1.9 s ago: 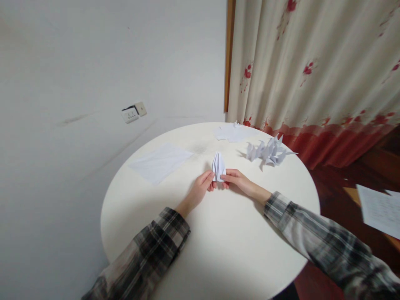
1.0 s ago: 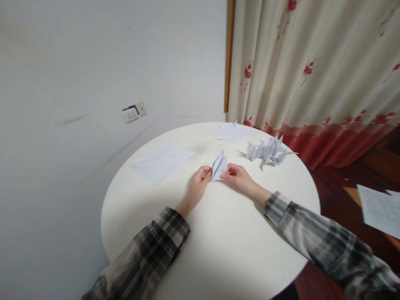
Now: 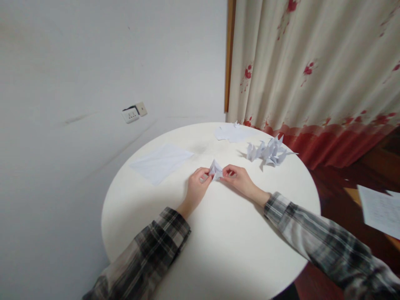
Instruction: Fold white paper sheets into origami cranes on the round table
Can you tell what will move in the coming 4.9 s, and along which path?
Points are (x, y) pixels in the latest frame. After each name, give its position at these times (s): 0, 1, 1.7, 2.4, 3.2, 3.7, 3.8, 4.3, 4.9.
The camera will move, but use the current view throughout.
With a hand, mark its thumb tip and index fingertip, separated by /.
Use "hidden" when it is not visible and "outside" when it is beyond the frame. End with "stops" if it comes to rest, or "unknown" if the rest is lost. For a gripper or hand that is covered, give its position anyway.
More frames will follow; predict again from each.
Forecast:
right hand: (220, 178)/(223, 176) (223, 175)/(223, 176) (223, 174)/(224, 176) (224, 176)/(222, 177) (225, 171)/(224, 172) (221, 176)/(222, 176) (222, 175)/(222, 176) (227, 171)/(225, 172) (224, 174)/(223, 175)

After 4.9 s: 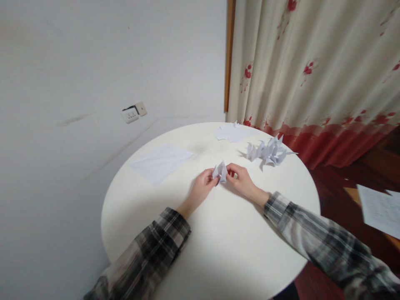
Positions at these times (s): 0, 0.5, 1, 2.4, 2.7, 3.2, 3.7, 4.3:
left hand: (219, 179)/(220, 174) (213, 177)/(213, 179) (213, 175)/(214, 174) (213, 170)/(212, 166) (213, 170)/(213, 167) (214, 172)/(213, 174) stops

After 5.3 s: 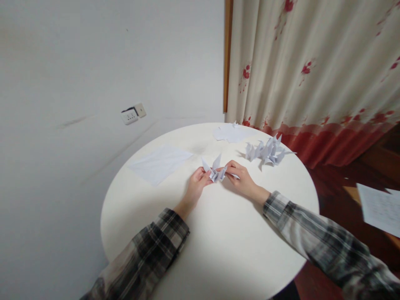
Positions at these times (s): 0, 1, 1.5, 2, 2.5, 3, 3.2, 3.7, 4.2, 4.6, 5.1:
white origami paper crane: (216, 172) (216, 173) (216, 175) (216, 173) (214, 174) (214, 175) (213, 173) (215, 173) (221, 176) (222, 178) (222, 180)
left hand: (213, 171)/(212, 171) (213, 173)/(211, 176) (213, 177)/(210, 177) (216, 180)/(213, 175) (216, 180)/(213, 179) (215, 180)/(211, 180) (214, 179)/(211, 177) (216, 178)/(212, 177) (220, 182)/(216, 182) (220, 182)/(218, 182) (215, 176)/(217, 174)

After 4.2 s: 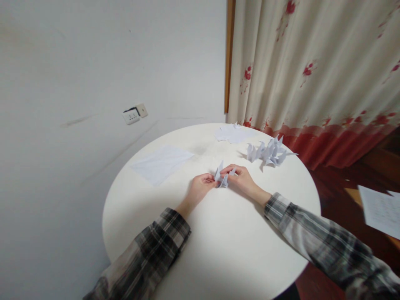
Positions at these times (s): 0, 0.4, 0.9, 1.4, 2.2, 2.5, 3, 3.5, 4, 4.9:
left hand: (221, 183)/(217, 183) (222, 183)/(220, 183) (217, 176)/(219, 175) (217, 179)/(218, 179) (216, 177)/(219, 177) (216, 177)/(217, 177) (217, 177)/(218, 178) (217, 177)/(218, 178) (216, 177)/(216, 178) (214, 175)/(213, 174)

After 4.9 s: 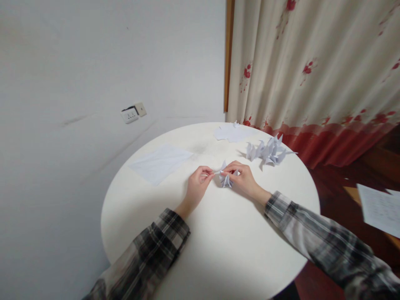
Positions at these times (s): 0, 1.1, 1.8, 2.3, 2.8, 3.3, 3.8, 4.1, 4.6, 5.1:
left hand: (214, 175)/(213, 174) (216, 176)/(216, 178) (217, 176)/(217, 178) (216, 175)/(216, 177) (214, 174)/(215, 177) (216, 175)/(216, 177) (217, 176)/(216, 178) (216, 176)/(216, 179) (220, 181)/(220, 178) (215, 178)/(213, 178)

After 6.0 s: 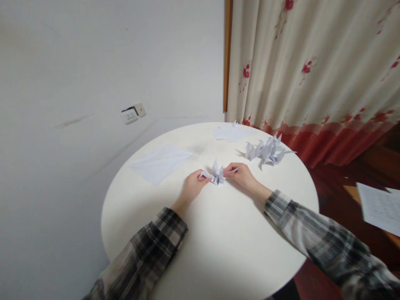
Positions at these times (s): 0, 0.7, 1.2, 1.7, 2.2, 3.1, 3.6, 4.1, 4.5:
left hand: (211, 178)/(209, 180) (210, 177)/(208, 177) (210, 177)/(208, 174) (217, 183)/(214, 171) (217, 179)/(213, 176) (217, 186)/(217, 181) (215, 186)/(218, 179) stops
right hand: (224, 175)/(226, 175) (222, 175)/(224, 174) (223, 171)/(223, 169) (224, 171)/(226, 171) (224, 170)/(225, 170) (226, 168)/(221, 165) (226, 168)/(223, 169) (224, 172)/(225, 173) (222, 174)/(223, 176)

